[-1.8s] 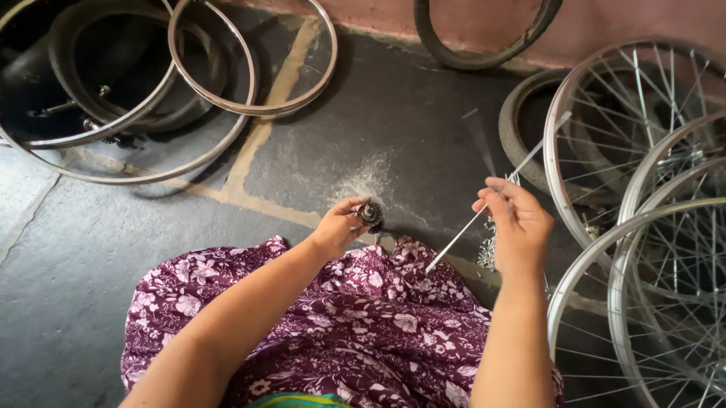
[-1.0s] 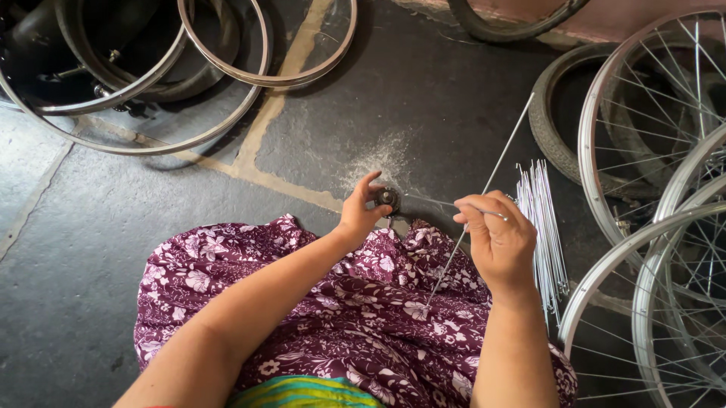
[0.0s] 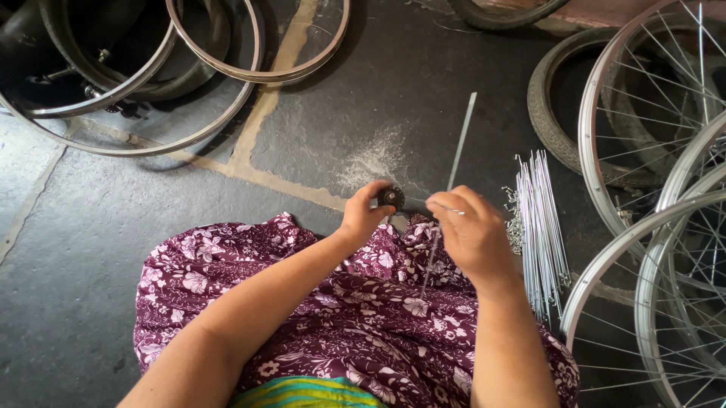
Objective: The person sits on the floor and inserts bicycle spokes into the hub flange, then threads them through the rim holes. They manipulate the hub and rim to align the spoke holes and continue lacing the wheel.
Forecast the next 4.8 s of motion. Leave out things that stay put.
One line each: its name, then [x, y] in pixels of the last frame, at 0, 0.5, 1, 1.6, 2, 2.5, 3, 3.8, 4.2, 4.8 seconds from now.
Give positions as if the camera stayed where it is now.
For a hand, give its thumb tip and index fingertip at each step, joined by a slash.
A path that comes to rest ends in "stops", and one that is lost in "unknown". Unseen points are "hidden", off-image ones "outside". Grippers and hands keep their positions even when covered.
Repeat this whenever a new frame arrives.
silver bicycle spoke: [449, 190] [477, 187] [462, 165] [438, 174] [417, 183] [429, 180] [424, 184] [384, 203] hidden hidden
left hand: [393, 210]/[391, 182] [383, 204]/[385, 183] [384, 203]/[381, 184] [393, 213]/[385, 192] [393, 212]/[384, 193] [392, 213]/[384, 194] [392, 213]/[383, 194] [394, 215]/[387, 194] [385, 209]/[376, 192] [391, 202]/[394, 193]
right hand: [429, 207]/[429, 202] [476, 194]/[461, 170] [435, 179]/[430, 177] [420, 185]/[414, 182] [409, 194]/[403, 191] [416, 189]/[412, 187] [412, 192]/[406, 187] [395, 206]/[389, 194] [544, 207]/[552, 197] [546, 224]/[559, 221]

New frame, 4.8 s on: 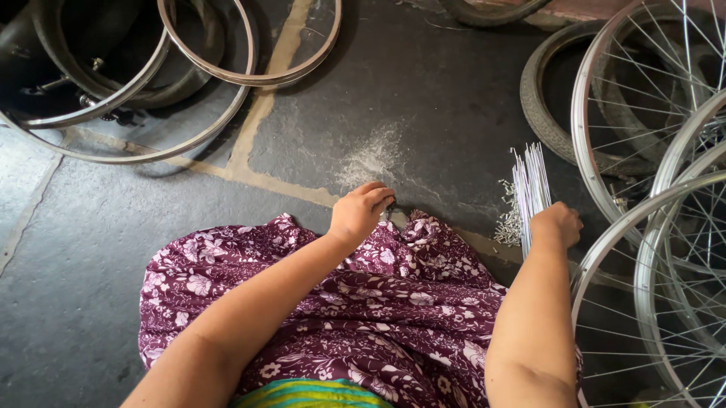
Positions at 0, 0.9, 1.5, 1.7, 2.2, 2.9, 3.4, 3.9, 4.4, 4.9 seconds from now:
silver bicycle spoke: hidden [478, 176] [433, 171] [422, 177] [370, 194] hidden hidden hidden hidden hidden
silver bicycle spoke: hidden hidden hidden hidden hidden hidden [561, 189] [541, 171] [460, 185] [432, 195]
left hand: [390, 200]/[392, 191] [385, 192]/[386, 184] [372, 193]/[376, 188] [375, 194]/[379, 188] [377, 195]/[380, 188] [369, 188]/[374, 183] [381, 186]/[383, 181] [382, 185]/[386, 180] [374, 188]/[378, 182] [373, 189]/[377, 183]
right hand: [544, 216]/[557, 212] [488, 158]/[491, 144] [406, 184]/[402, 183] [402, 190]/[399, 188] [417, 195]/[416, 178] [562, 211]/[564, 212] [565, 206]/[575, 200] [532, 187]/[532, 177] [449, 180]/[448, 181] [416, 192]/[419, 190]

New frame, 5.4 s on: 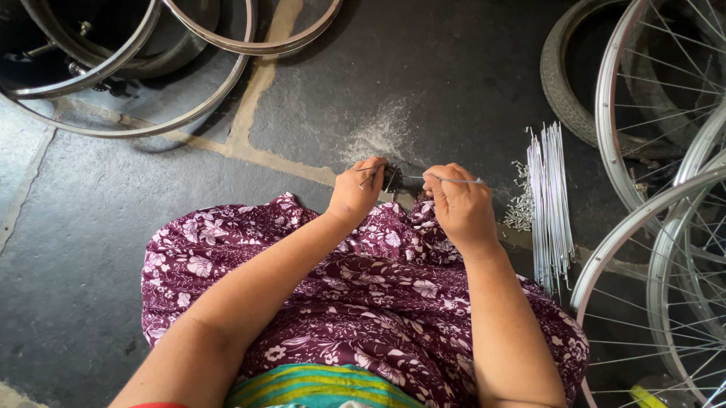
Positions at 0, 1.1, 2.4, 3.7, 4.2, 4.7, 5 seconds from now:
silver bicycle spoke: hidden hidden hidden [531, 152] [562, 134] [507, 139] [509, 138]
silver bicycle spoke: hidden hidden hidden [537, 127] [562, 134] [509, 140] [509, 138]
left hand: [380, 169]/[384, 163] [379, 169]/[383, 164] [375, 183]/[378, 166] [393, 169]/[389, 167] stops
right hand: [426, 175]/[429, 173] [431, 171]/[434, 173] [555, 206]/[562, 202] [534, 154]/[536, 122] [531, 128]/[529, 120] [488, 153]/[487, 153] [488, 152]/[491, 150]

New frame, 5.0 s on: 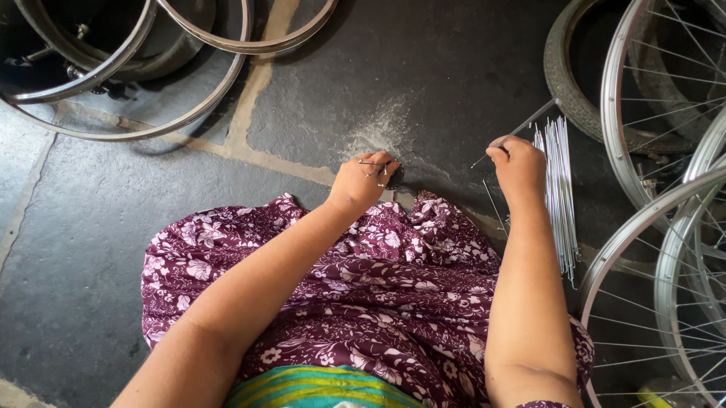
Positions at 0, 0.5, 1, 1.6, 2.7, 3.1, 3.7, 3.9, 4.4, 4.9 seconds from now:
silver bicycle spoke: [513, 134] [527, 105] [459, 130] [450, 136] [436, 142] [436, 133] [440, 136] [433, 141] [416, 139] [402, 137]
silver bicycle spoke: [513, 134] [527, 107] [462, 130] [453, 134] [440, 137] [446, 126] [446, 132] [440, 135] [436, 135] [431, 136]
right hand: [491, 148]/[494, 147] [479, 140]/[489, 135] [421, 156]/[435, 150] [419, 161]/[431, 154] [415, 164]/[422, 156] [416, 161]/[422, 154] [417, 161]/[422, 154] [416, 164]/[420, 158] [442, 159]/[433, 153] [406, 172]/[410, 166]

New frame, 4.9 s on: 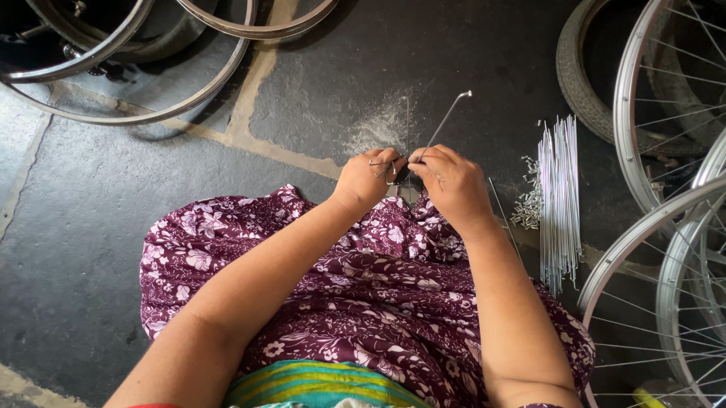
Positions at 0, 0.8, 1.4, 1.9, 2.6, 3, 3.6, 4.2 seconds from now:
black bicycle wheel hub: [400, 172] [401, 171] [402, 167] [398, 168] [393, 169] [384, 167] stops
silver bicycle spoke: [507, 224] [507, 224] [504, 214] [515, 187] [497, 196] [533, 170] [620, 114] [557, 119]
left hand: [401, 164]/[393, 162] [401, 162]/[392, 162] [405, 160]/[401, 156] [399, 159]/[392, 153] [412, 150]/[413, 141] [392, 111]/[391, 115] [415, 112]/[390, 112] [414, 142]/[394, 141]
right hand: [411, 167]/[415, 160] [411, 171]/[417, 157] [506, 208]/[514, 201] [526, 151]/[551, 114] [498, 141]/[487, 136] [504, 130]/[502, 123] [485, 136]/[476, 137] [460, 151]/[453, 146]

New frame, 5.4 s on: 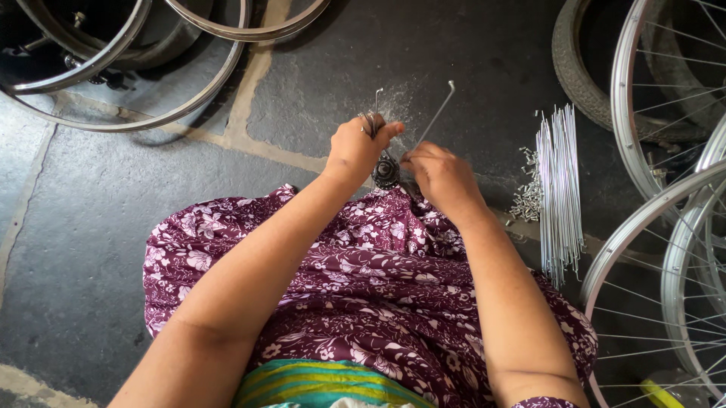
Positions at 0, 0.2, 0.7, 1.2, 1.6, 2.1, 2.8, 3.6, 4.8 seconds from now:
silver bicycle spoke: hidden hidden hidden hidden hidden [547, 136] [457, 147] [423, 156] hidden
right hand: [408, 162]/[405, 161] [400, 171]/[401, 168] [559, 188]/[574, 187] [543, 195]/[566, 191] [571, 193]/[566, 206] [548, 132]/[547, 121] [426, 161]/[424, 162] [402, 174]/[411, 174] [570, 203]/[583, 209]

